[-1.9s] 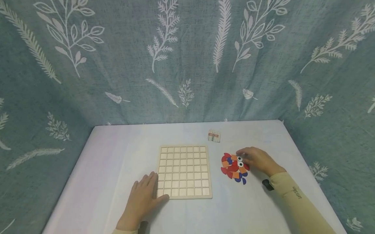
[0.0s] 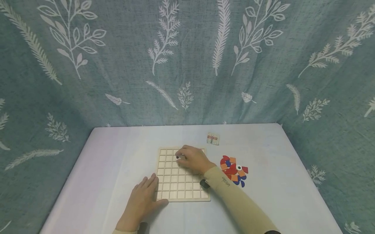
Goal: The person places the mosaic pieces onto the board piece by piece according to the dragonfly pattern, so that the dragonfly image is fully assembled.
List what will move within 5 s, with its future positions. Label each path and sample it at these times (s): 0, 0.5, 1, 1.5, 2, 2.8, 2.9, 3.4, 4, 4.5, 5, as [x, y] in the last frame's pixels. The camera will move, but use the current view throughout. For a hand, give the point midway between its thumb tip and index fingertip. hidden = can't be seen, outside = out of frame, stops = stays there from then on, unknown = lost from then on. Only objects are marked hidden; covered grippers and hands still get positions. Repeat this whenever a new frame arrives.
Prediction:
right hand: [172, 158] [168, 158] [169, 158] [174, 156] [202, 156] [235, 162] [236, 164] [233, 167] [232, 167] [232, 166] [227, 163]

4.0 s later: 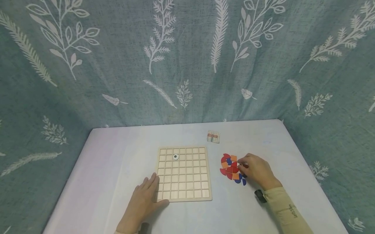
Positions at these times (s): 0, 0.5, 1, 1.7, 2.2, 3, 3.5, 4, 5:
white eye tile: [240, 164] [240, 163] [235, 161] [210, 160] [196, 159] [182, 157] stops
right hand: [233, 165] [233, 164] [228, 161] [204, 160] [189, 159] [176, 156] [176, 157] [177, 156] [216, 157]

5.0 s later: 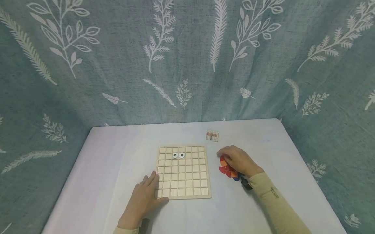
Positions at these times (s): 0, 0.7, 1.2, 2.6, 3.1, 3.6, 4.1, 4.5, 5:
red quarter-circle tile: [222, 158] [220, 156] [219, 155] [189, 154] [179, 158] [175, 162] stops
right hand: [215, 156] [215, 157] [212, 157] [183, 154] [173, 158] [168, 162] stops

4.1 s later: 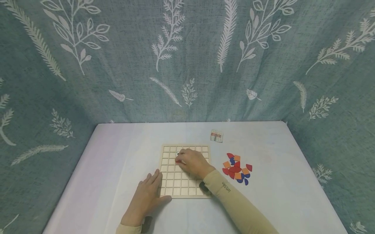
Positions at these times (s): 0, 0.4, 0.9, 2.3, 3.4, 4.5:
red quarter-circle tile: [230, 155] [230, 155] [230, 155] [230, 154] [224, 156] [201, 156]
right hand: [172, 162] [172, 162] [173, 163] [224, 154] [219, 156] [196, 155]

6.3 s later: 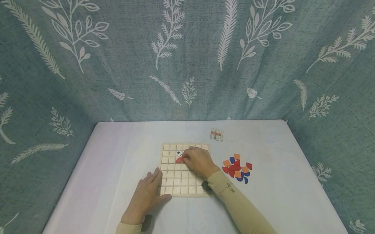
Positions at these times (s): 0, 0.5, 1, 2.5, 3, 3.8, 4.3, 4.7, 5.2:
red quarter-circle tile: [232, 174] [232, 174] [232, 174] [232, 174] [232, 173] [232, 173] [229, 178] [229, 178] [222, 172]
right hand: [179, 157] [179, 157] [179, 157] [189, 163] [220, 162] [226, 173] [224, 179] [224, 178] [217, 172]

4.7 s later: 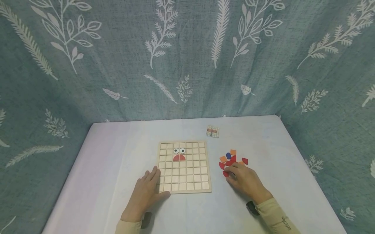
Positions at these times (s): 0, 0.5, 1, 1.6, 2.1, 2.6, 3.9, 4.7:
red quarter-circle tile: [226, 174] [218, 168] [200, 157] [182, 159] [176, 161] stops
right hand: [221, 174] [214, 168] [195, 158] [177, 159] [171, 161] [170, 163] [184, 157] [215, 167]

